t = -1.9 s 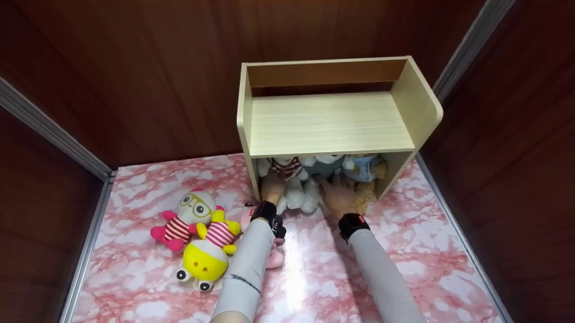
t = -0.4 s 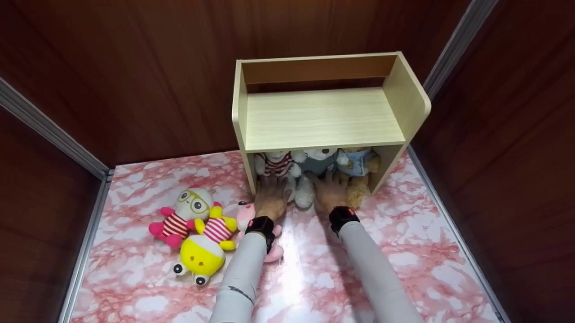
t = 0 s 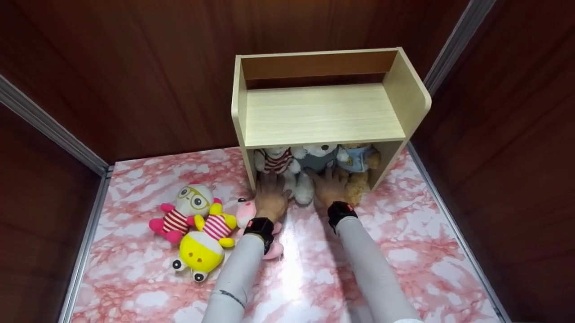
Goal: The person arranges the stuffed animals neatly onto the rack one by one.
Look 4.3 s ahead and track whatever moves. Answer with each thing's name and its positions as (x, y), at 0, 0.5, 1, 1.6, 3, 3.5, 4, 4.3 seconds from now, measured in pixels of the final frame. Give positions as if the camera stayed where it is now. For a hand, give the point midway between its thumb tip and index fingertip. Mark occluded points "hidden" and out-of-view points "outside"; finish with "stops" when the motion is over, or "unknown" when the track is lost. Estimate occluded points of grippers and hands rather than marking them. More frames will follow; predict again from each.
pink frog plush toy: (250, 218) (250, 218) (250, 218) (250, 218) (247, 242) (247, 238) (267, 232) (276, 223)
left hand: (290, 181) (283, 191) (267, 193) (252, 196) (251, 205) (256, 200) (274, 198) (279, 194)
right hand: (312, 171) (315, 174) (327, 181) (339, 180) (341, 193) (335, 194) (316, 202) (302, 208)

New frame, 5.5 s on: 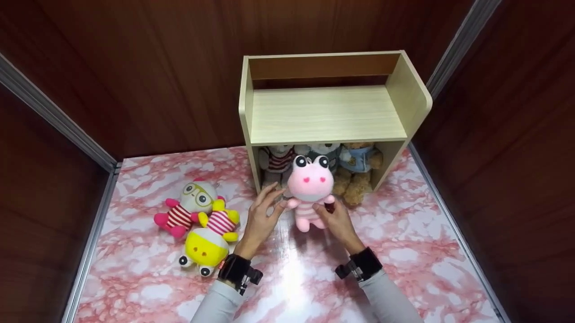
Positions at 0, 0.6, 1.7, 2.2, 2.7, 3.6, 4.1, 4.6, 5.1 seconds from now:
pink frog plush toy: (310, 192) (329, 182) (372, 98) (383, 77) (378, 75) stops
left hand: (289, 194) (279, 196) (267, 197) (264, 197) (261, 198) (260, 200) (255, 198) (232, 198) (220, 215)
right hand: (319, 198) (339, 191) (383, 104) (392, 84) (388, 83) (387, 83) (404, 90) (409, 110) (416, 134)

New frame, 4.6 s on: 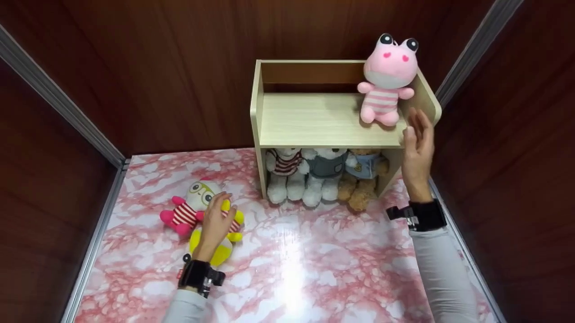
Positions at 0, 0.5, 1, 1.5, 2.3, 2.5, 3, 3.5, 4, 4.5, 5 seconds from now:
yellow frog plush toy: (218, 237) (218, 236) (219, 235) (224, 229) (263, 206) (270, 208) (295, 216) (296, 218) (300, 201) (311, 195) (311, 193)
left hand: (238, 198) (225, 215) (227, 219) (238, 215) (278, 207) (286, 212) (312, 232) (309, 238) (305, 230) (287, 195) (305, 201)
right hand: (418, 117) (424, 141) (412, 162) (403, 166) (332, 181) (323, 182) (305, 175) (298, 181) (314, 167) (329, 159) (329, 157)

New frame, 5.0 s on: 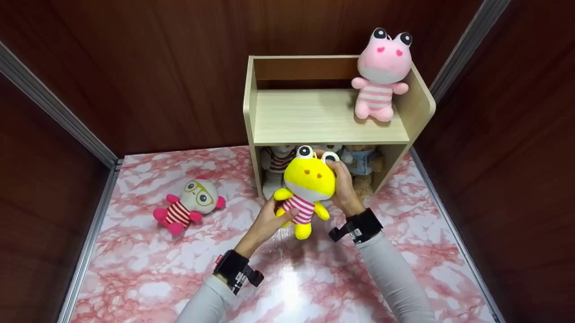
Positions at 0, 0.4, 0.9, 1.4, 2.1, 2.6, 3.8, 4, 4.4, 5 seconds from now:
yellow frog plush toy: (306, 190) (295, 182) (294, 176) (299, 175) (323, 142) (331, 107) (333, 80) stops
left hand: (301, 199) (292, 193) (290, 186) (289, 184) (270, 188) (262, 191) (254, 198) (253, 201) (250, 205) (238, 203)
right hand: (324, 154) (321, 157) (305, 179) (309, 179) (333, 150) (340, 116) (342, 82) (343, 82) (352, 85) (368, 108)

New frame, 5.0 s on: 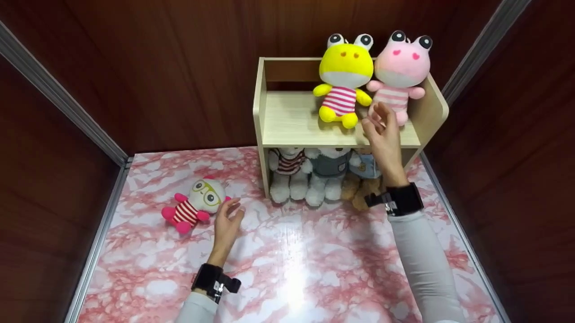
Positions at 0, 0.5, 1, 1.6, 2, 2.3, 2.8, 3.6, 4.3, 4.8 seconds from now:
pink and white panda plush with yellow glasses: (197, 204) (197, 204) (197, 204) (199, 202) (198, 202) (201, 205) (215, 188) (251, 198) (276, 204) (280, 204)
left hand: (245, 201) (229, 193) (213, 184) (206, 189) (204, 199) (206, 199) (220, 190) (256, 198) (279, 205) (284, 205)
right hand: (376, 109) (396, 122) (407, 146) (404, 162) (401, 164) (399, 165) (391, 166) (371, 175) (329, 186) (309, 191)

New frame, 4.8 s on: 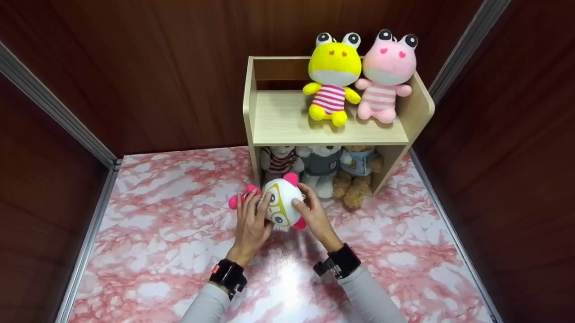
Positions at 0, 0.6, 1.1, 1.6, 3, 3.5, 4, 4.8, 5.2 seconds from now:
pink and white panda plush with yellow glasses: (271, 203) (281, 201) (294, 202) (293, 202) (289, 184) (289, 184) (298, 155) (284, 82) (278, 70)
left hand: (276, 204) (280, 207) (271, 201) (282, 210) (283, 199) (283, 200) (256, 194) (239, 192) (238, 193)
right hand: (300, 189) (305, 187) (314, 181) (310, 178) (299, 184) (300, 182) (310, 154) (300, 81) (293, 68)

